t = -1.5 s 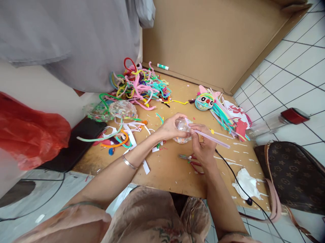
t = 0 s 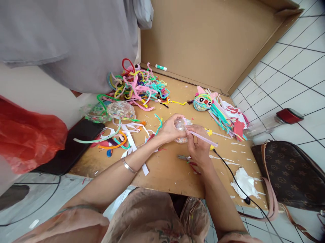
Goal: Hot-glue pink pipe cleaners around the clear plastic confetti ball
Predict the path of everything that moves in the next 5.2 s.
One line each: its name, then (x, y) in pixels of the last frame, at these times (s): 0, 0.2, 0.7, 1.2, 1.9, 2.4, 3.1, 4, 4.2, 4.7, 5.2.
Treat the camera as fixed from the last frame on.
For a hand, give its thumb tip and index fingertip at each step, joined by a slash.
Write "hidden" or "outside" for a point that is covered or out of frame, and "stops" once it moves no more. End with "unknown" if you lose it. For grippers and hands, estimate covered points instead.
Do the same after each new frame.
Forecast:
pink pipe cleaner: (202, 138) (201, 138) (201, 138) (201, 138) (201, 137) (203, 137) (203, 136) (207, 137) (202, 138) (182, 98) (185, 95)
left hand: (187, 134)/(184, 119) (187, 134)/(184, 118) (188, 134)/(183, 115) (187, 133)/(183, 115) (186, 132)/(185, 114) (186, 133)/(185, 120) (188, 134)/(187, 122) (187, 139)/(188, 122) (188, 139)/(188, 123) (187, 127)/(180, 113) (187, 119)/(181, 116)
right hand: (189, 133)/(184, 131) (189, 132)/(184, 131) (189, 132)/(185, 131) (189, 132)/(184, 131) (189, 132)/(185, 131) (190, 132)/(186, 131) (190, 132)/(186, 130) (192, 131)/(188, 129) (192, 130)/(189, 126) (180, 136)/(188, 114) (179, 138)/(187, 116)

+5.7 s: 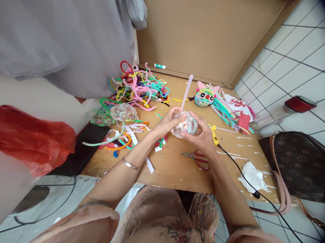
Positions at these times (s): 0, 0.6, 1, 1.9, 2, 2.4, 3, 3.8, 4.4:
pink pipe cleaner: (187, 93) (193, 97) (195, 100) (201, 113) (204, 116) (204, 109) (198, 109) (191, 92) (189, 97)
left hand: (188, 115)/(182, 113) (190, 132)/(183, 112) (192, 133)/(184, 112) (193, 139)/(188, 112) (194, 139)/(188, 112) (193, 138)/(188, 113) (194, 136)/(187, 114) (187, 125)/(184, 113) (192, 133)/(184, 112)
right hand: (181, 133)/(188, 113) (181, 136)/(190, 113) (181, 135)/(190, 113) (186, 138)/(194, 116) (187, 138)/(194, 116) (185, 137)/(194, 115) stops

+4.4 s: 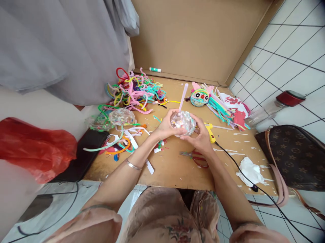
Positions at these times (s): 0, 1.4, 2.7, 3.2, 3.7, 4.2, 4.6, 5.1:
pink pipe cleaner: (183, 98) (179, 96) (195, 108) (196, 111) (198, 113) stops
yellow hot glue gun: (210, 131) (213, 119) (209, 116) stops
left hand: (188, 133)/(180, 113) (182, 127)/(174, 109) (185, 132)/(179, 113) stops
right hand: (180, 137)/(189, 115) (210, 123)/(218, 122) (205, 123)/(212, 121) (205, 122)/(210, 122) (205, 123)/(210, 124) stops

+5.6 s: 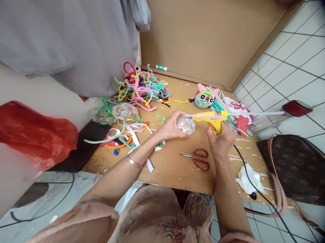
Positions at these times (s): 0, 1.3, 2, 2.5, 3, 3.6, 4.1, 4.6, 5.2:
clear plastic confetti ball: (186, 125) (186, 125) (186, 124) (186, 125) (185, 123) (186, 127) (189, 129) stops
pink pipe cleaner: (205, 117) (205, 117) (206, 118) (206, 117) (203, 114) (207, 120) (211, 135) stops
yellow hot glue gun: (213, 119) (212, 119) (212, 118) (212, 119) (213, 123) (212, 128) stops
left hand: (188, 135)/(186, 116) (188, 135)/(186, 115) (188, 136)/(186, 117) (188, 135)/(186, 116) (187, 133)/(184, 114) (188, 137)/(187, 118) (189, 140)/(191, 121) stops
right hand: (210, 126)/(214, 129) (209, 126)/(214, 128) (210, 126)/(214, 130) (210, 127)/(215, 131) (209, 126)/(214, 129) (202, 127)/(207, 116) (202, 131)/(197, 127) (200, 131)/(195, 129) (200, 131)/(193, 130)

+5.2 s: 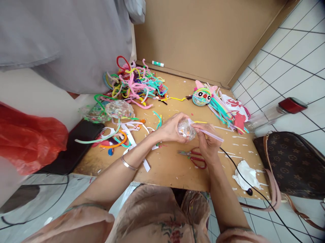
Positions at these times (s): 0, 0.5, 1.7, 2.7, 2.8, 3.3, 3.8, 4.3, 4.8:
pink pipe cleaner: (207, 133) (206, 133) (203, 133) (203, 133) (203, 132) (203, 133) (203, 133) (202, 133) (194, 131)
right hand: (197, 129)/(191, 128) (196, 129)/(190, 128) (193, 131)/(189, 129) (193, 130)/(188, 129) (193, 130)/(188, 129) (192, 130)/(187, 129) (193, 130)/(188, 128) (192, 130)/(188, 128) (192, 129)/(188, 122)

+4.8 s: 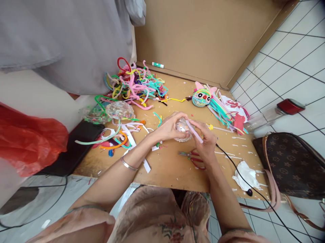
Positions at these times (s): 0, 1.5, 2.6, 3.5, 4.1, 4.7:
pink pipe cleaner: (194, 132) (185, 105) (184, 109) (184, 113) (186, 114) (187, 116)
yellow hot glue gun: (210, 127) (210, 127) (210, 127) (205, 128) (212, 118) (209, 119)
left hand: (188, 135)/(187, 122) (189, 134)/(181, 113) (188, 133)/(181, 114) (185, 135)/(179, 116) stops
right hand: (192, 130)/(188, 123) (177, 137)/(191, 114) (174, 140)/(191, 114) (203, 130)/(209, 132) (206, 124)/(211, 124) (205, 125)/(212, 129)

